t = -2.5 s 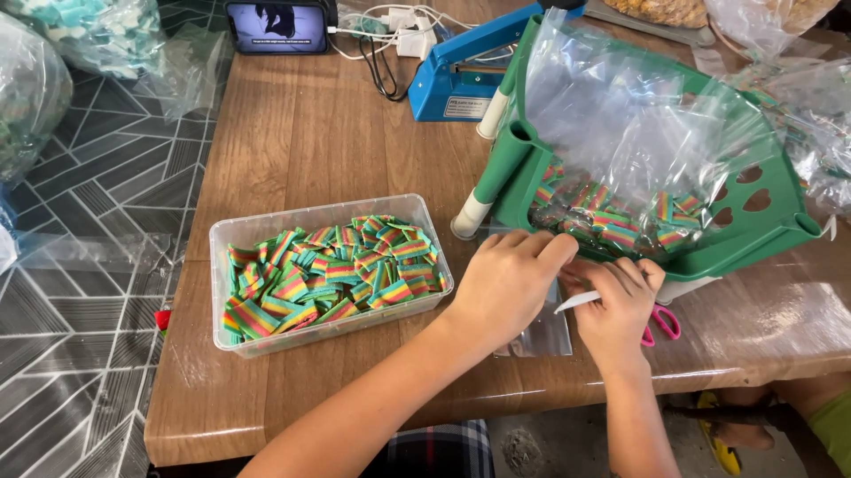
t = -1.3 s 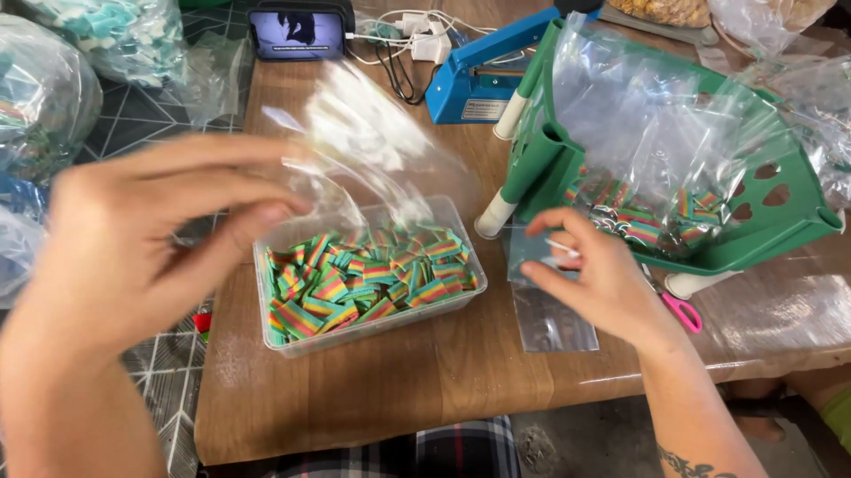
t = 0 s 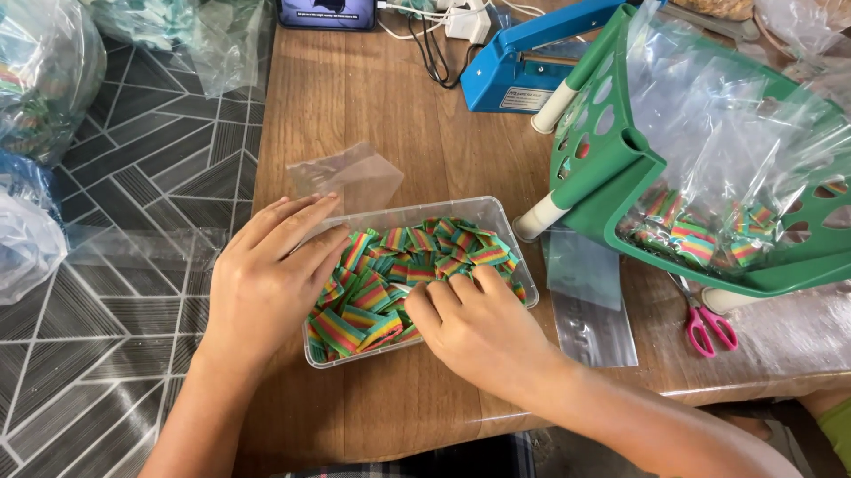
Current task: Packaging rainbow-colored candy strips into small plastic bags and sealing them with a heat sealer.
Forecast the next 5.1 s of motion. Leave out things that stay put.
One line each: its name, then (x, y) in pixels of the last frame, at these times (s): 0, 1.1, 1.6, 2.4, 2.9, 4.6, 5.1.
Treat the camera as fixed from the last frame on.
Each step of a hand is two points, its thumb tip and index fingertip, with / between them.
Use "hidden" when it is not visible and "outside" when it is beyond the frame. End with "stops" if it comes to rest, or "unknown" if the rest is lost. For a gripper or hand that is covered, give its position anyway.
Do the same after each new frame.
white plastic tweezers: (402, 288) (468, 233) (404, 255) (429, 256) (447, 256) (643, 306) (690, 311)
small clear plastic bag: (343, 186) (372, 202) (367, 207) (370, 209) (378, 208) hidden (664, 106)
rainbow candy strip: hidden hidden hidden hidden (432, 270) hidden (651, 147)
left hand: (347, 232)/(344, 230) (368, 250)/(362, 247) (351, 242)/(352, 241) (355, 245)/(355, 244) (369, 252)/(365, 249) unknown
right hand: (430, 293)/(435, 302) (484, 233)/(476, 224) (431, 255)/(428, 253) (423, 232)/(414, 243) (489, 238)/(472, 246) (652, 319)/(649, 305) (693, 325)/(691, 310)

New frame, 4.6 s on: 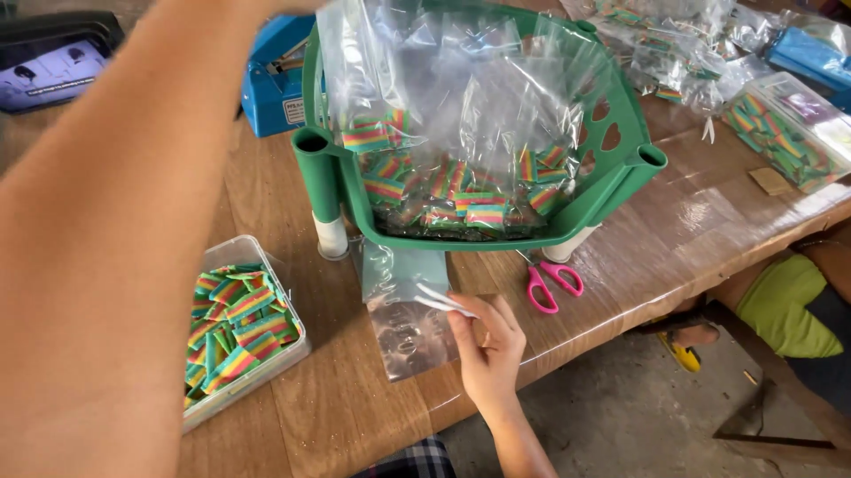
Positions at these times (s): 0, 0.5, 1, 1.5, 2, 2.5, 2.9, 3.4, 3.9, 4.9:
white plastic tweezers: (443, 300) (493, 288) (497, 291) (535, 299) (457, 332) (482, 306) (472, 326) (428, 445) (363, 282) (180, 381)
small clear plastic bag: (410, 325) (410, 325) (410, 325) (409, 323) (396, 335) (293, 304) (397, 372) outside outside (10, 276)
right hand: (453, 312)/(449, 296) (497, 303)/(496, 286) (498, 305)/(509, 290) (523, 317)/(524, 311) (441, 328)/(448, 305) (467, 318)/(460, 322) (453, 352)/(434, 316) outside/(403, 445) (331, 313)/(338, 292) (205, 390)/(200, 379)

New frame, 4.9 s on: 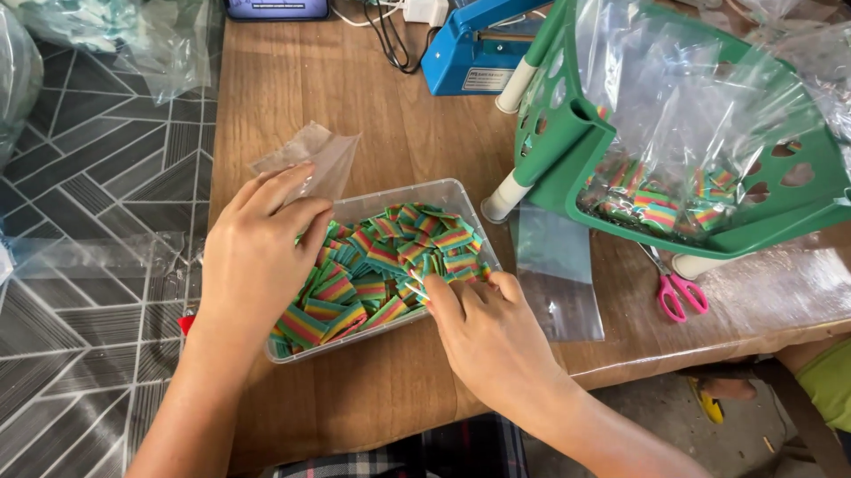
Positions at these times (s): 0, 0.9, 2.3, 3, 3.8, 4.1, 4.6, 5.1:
white plastic tweezers: (418, 285) (418, 265) (487, 172) (440, 218) (388, 267) (397, 258) (432, 234) (436, 216)
small clear plastic bag: (314, 162) (312, 165) (349, 166) (397, 166) (361, 156) (367, 157) (372, 169) (369, 170)
rainbow candy strip: hidden hidden (463, 197) (385, 161) (332, 194) (339, 196) stops
left hand: (321, 203)/(324, 212) (326, 207)/(330, 213) (353, 228)/(349, 228) (380, 196)/(372, 204) (343, 140)/(331, 165) (350, 144)/(337, 169) (360, 151)/(341, 173) (349, 154)/(345, 171)
right hand: (435, 298)/(435, 287) (440, 278)/(444, 295) (497, 183)/(479, 163) (438, 140)/(416, 143) (427, 279)/(397, 267) (416, 272)/(407, 255) (454, 229)/(439, 234) (443, 222)/(433, 214)

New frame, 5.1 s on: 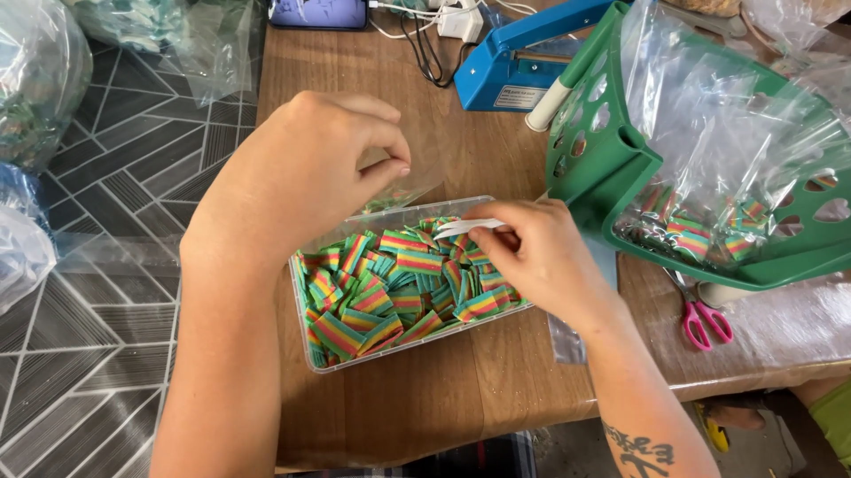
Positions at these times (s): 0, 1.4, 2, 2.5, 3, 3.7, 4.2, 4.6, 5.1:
white plastic tweezers: (468, 227) (440, 259) (507, 146) (621, 315) (640, 330) (649, 328) (689, 328) (704, 332) (600, 355)
small clear plastic bag: (410, 179) (409, 182) (437, 180) (683, 174) (772, 151) (690, 167) (692, 143) (691, 153) (691, 153)
small clear plastic bag: hidden hidden hidden (579, 321) (579, 321) (579, 321) (579, 321) (578, 323) (638, 314)
rainbow candy strip: (386, 203) (391, 206) (413, 206) (629, 204) (732, 213) hidden hidden hidden hidden
left hand: (396, 163)/(389, 180) (400, 170)/(391, 185) (437, 173)/(430, 172) (708, 114)/(690, 111) (830, 58)/(810, 46) (629, 177)/(624, 181) (633, 175)/(629, 153) (570, 365)/(576, 364) (671, 279)/(694, 246)
right hand: (476, 233)/(465, 225) (471, 257)/(450, 257) (521, 155)/(514, 140) (626, 324)/(625, 309) (648, 341)/(636, 324) (657, 343)/(643, 324) (692, 343)/(690, 328) (707, 352)/(709, 339) (610, 366)/(601, 355)

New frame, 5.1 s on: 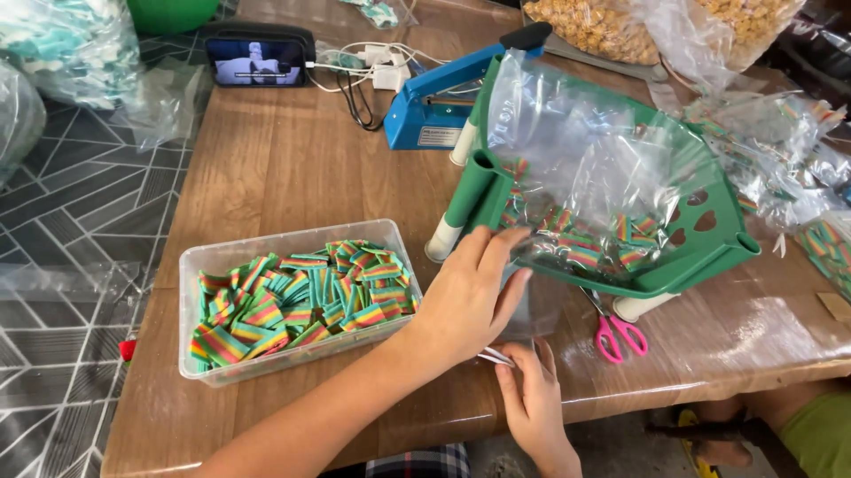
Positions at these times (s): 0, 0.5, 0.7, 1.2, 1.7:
white plastic tweezers: (496, 356) hidden hidden hidden (454, 413)
small clear plastic bag: (521, 312) (486, 383) (454, 400) (402, 422) (425, 352)
left hand: (515, 268)/(528, 237) (481, 384)/(430, 374) (427, 402)/(404, 393) (380, 435)/(373, 426) (368, 390)/(376, 378)
right hand: (503, 365)/(499, 356) (524, 426)/(525, 363) (487, 420)/(470, 385) (411, 469)/(414, 474) (450, 414)/(450, 418)

